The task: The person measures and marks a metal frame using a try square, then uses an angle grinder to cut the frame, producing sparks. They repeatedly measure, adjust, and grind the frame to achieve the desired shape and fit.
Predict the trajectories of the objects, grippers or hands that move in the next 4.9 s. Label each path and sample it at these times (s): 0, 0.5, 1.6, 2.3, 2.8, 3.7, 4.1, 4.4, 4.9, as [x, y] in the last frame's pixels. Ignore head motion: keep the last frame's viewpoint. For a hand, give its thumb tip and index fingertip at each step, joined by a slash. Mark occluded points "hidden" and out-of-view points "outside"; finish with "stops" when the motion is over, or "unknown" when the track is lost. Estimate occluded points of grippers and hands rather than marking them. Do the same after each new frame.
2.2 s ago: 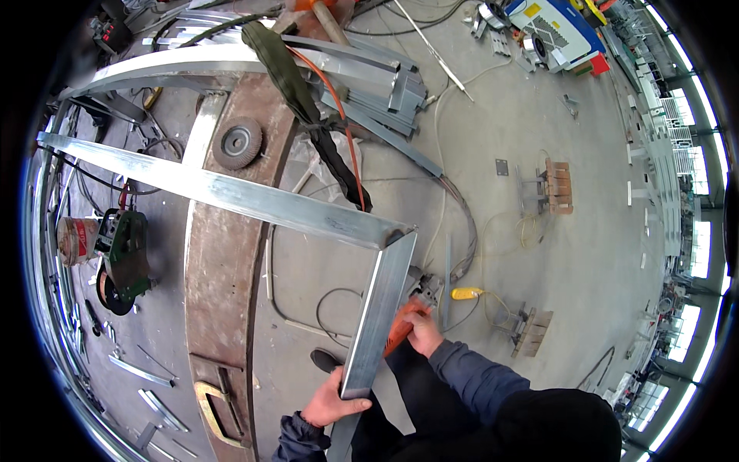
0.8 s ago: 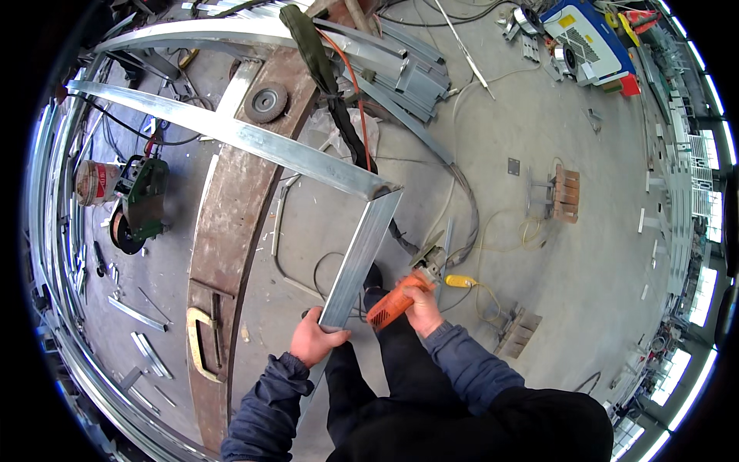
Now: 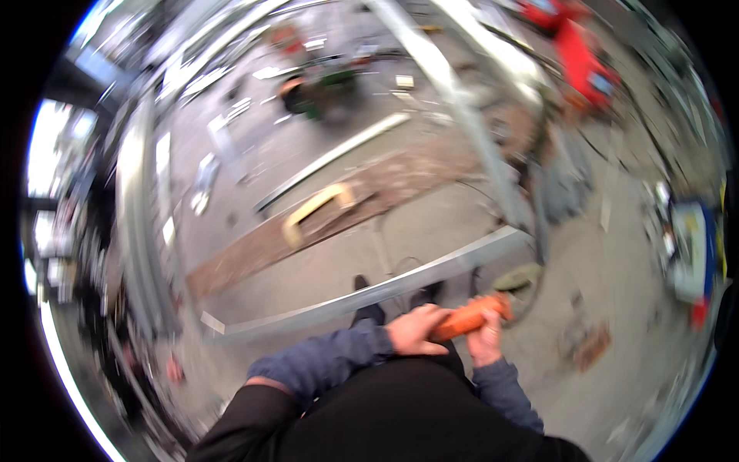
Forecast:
orange angle grinder: [485, 310] [284, 365] [199, 384] [243, 438] [312, 441] [311, 399] [315, 398] stops
rectangular steel tube frame: [369, 295] [369, 295] [369, 295] [369, 295] [332, 272] [251, 224] [264, 223] [326, 210] [366, 302]
left hand: [440, 345]/[450, 306] [348, 367]/[343, 327] [270, 401]/[256, 382] [300, 441]/[300, 431] [347, 436]/[348, 436] [335, 386]/[339, 389] [337, 384]/[346, 389] [352, 381]/[356, 380] [329, 385]/[329, 382]
right hand: [485, 311]/[485, 297] [389, 306]/[386, 292] [251, 343]/[257, 344] [278, 428]/[283, 417] [291, 349]/[265, 328] [288, 306]/[272, 288] [293, 302]/[278, 281] [303, 317]/[286, 302] [286, 319]/[278, 295]

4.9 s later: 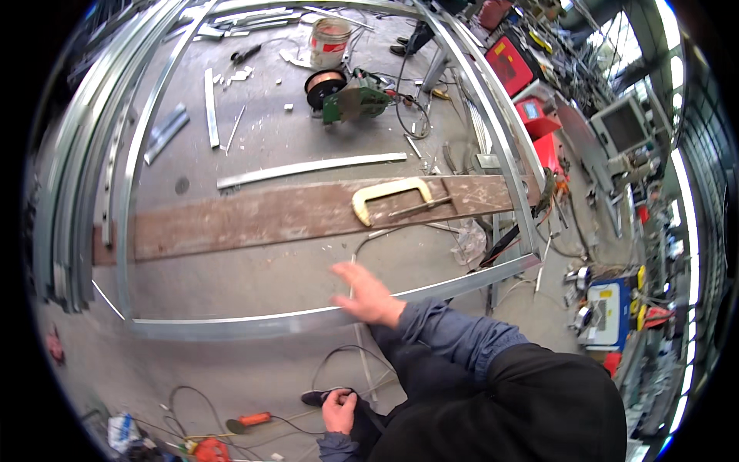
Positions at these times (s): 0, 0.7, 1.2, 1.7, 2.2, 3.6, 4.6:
yellow C-clamp: [393, 192] [406, 194] [475, 237] [532, 290] [556, 315] [523, 280] [511, 258]
rectangular steel tube frame: [341, 314] [341, 314] [343, 307] [352, 303] [357, 302] [408, 295] [551, 265]
left hand: [355, 397]/[350, 393] [350, 370]/[336, 363] [362, 326]/[358, 309] [397, 313]/[400, 287] [398, 314]/[389, 292] [402, 311]/[389, 291] [505, 246]/[501, 241]
right hand: [340, 299]/[337, 265] [428, 224]/[428, 216] [495, 256]/[494, 251] [548, 313]/[542, 313] [562, 329]/[557, 329] [528, 303]/[521, 307] [511, 269]/[507, 267]

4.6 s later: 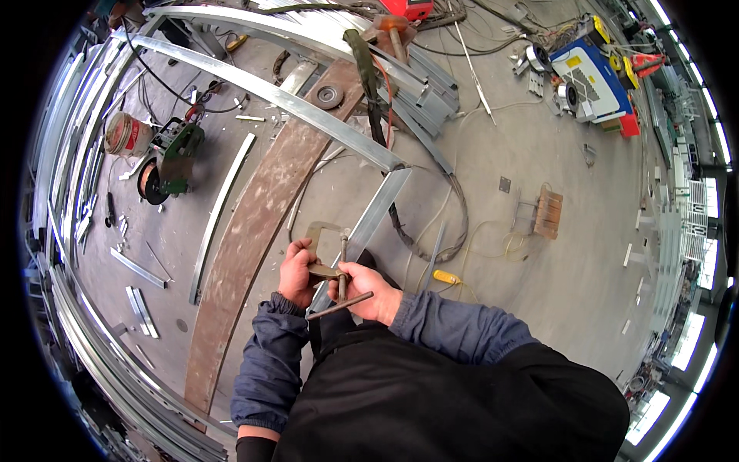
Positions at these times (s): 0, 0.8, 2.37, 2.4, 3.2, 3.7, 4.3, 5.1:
yellow C-clamp: [324, 266] [323, 260] [335, 249] [336, 249] [343, 245] [344, 247] [342, 252] [342, 255]
rectangular steel tube frame: [341, 268] [341, 268] [341, 268] [341, 268] [341, 268] [337, 276] [338, 272] [353, 226]
left hand: [311, 253]/[311, 240] [312, 252]/[312, 239] [321, 240]/[324, 231] [323, 240]/[326, 231] [326, 240]/[330, 240] [337, 302]/[320, 277] [337, 295]/[325, 277] [308, 245]/[317, 248]
right hand: [341, 263]/[332, 271] [341, 256]/[334, 263] [355, 250]/[349, 260] [359, 250]/[351, 261] [358, 274]/[337, 268] [364, 275]/[356, 255] [370, 280]/[358, 254] [367, 273]/[361, 266]

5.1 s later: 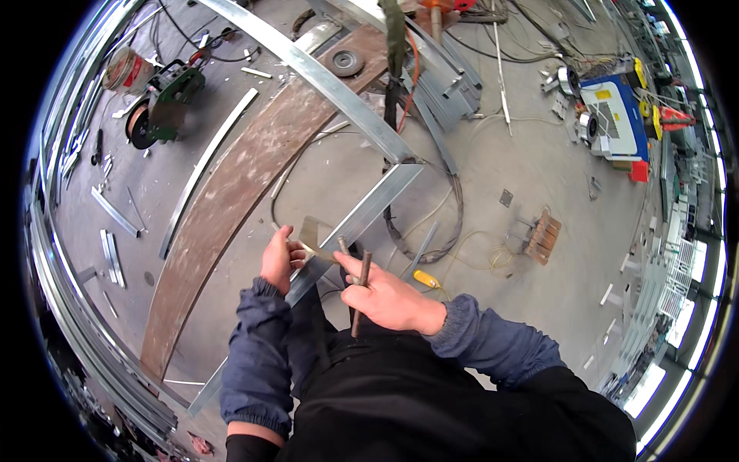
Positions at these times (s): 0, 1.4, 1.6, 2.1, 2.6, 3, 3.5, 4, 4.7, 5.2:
yellow C-clamp: [323, 252] [356, 262] [318, 228] [316, 237] [318, 222] [291, 233] [358, 267] stops
left hand: [286, 229]/[296, 232] [318, 209]/[332, 217] [316, 208]/[329, 216] [307, 204]/[326, 216] [309, 210]/[320, 213] [268, 190]/[285, 190] [333, 233]/[320, 208] [345, 235]/[329, 211] [342, 234]/[329, 213] [337, 234]/[327, 213]
right hand: [351, 289]/[344, 273] [349, 279]/[354, 203] [331, 271]/[309, 221] [332, 269]/[305, 229] [315, 256]/[305, 227] [326, 263]/[318, 242] [409, 297]/[389, 264] [396, 297]/[393, 262] [407, 286]/[410, 279] [404, 285]/[400, 285]

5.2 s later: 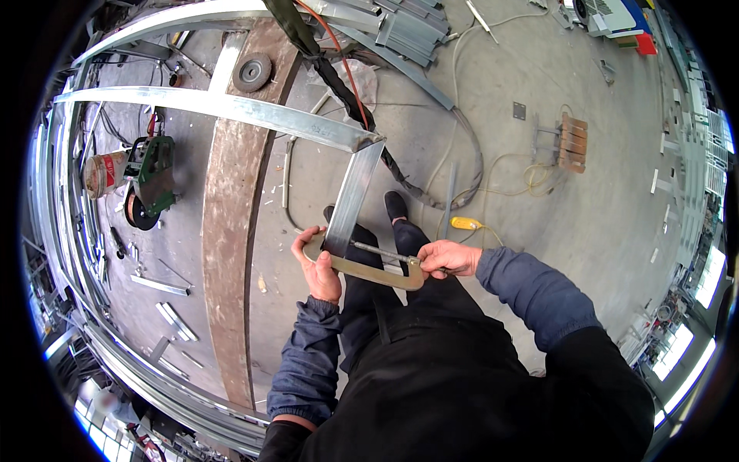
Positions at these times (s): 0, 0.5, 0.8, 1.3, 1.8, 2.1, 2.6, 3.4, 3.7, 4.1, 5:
rectangular steel tube frame: [336, 240] [336, 240] [336, 240] [328, 275] [332, 275] [333, 273] [331, 273] [329, 275] [334, 257] [329, 255] [328, 253]
left hand: [324, 252]/[310, 231] [323, 250]/[310, 232] [328, 250]/[311, 231] [310, 251]/[314, 247] [314, 254]/[322, 264] [314, 257]/[320, 263] [313, 256]/[321, 263] [303, 225]/[321, 224] [343, 269]/[337, 246] [352, 269]/[335, 257] [351, 268]/[335, 261]
right hand: [422, 267]/[418, 268] [468, 258]/[440, 262] [458, 248]/[438, 262] [444, 249]/[439, 246] [443, 239]/[436, 240] [443, 236]/[435, 238] [439, 235]/[432, 237] [445, 238]/[455, 237] [452, 195]/[461, 178] [287, 130]/[312, 97] [288, 133]/[308, 98]

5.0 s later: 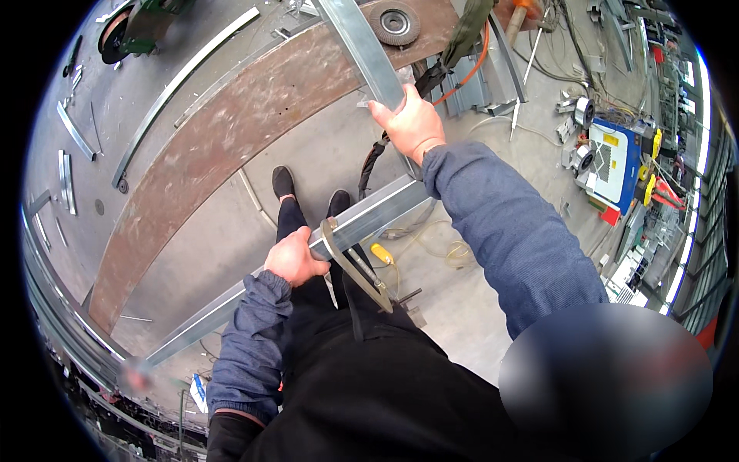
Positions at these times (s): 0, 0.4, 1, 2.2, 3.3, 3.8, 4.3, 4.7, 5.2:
rectangular steel tube frame: [320, 244] [314, 245] [261, 287] [233, 298] [216, 277] [194, 315] [201, 309] [222, 296] [237, 281]
left hand: [325, 266]/[307, 248] [327, 265]/[306, 245] [330, 260]/[311, 242] [328, 258]/[311, 241] [230, 346]/[226, 346] [161, 329]/[176, 320] [167, 315]/[176, 311] [163, 316]/[174, 309] [167, 307]/[178, 301]
right hand: [373, 107]/[405, 90] [372, 104]/[396, 93] [374, 104]/[406, 86] [381, 95]/[399, 84] [387, 81]/[420, 68] [388, 250]/[408, 232] [393, 264]/[399, 260] [383, 271]/[392, 262] [373, 283]/[374, 270]

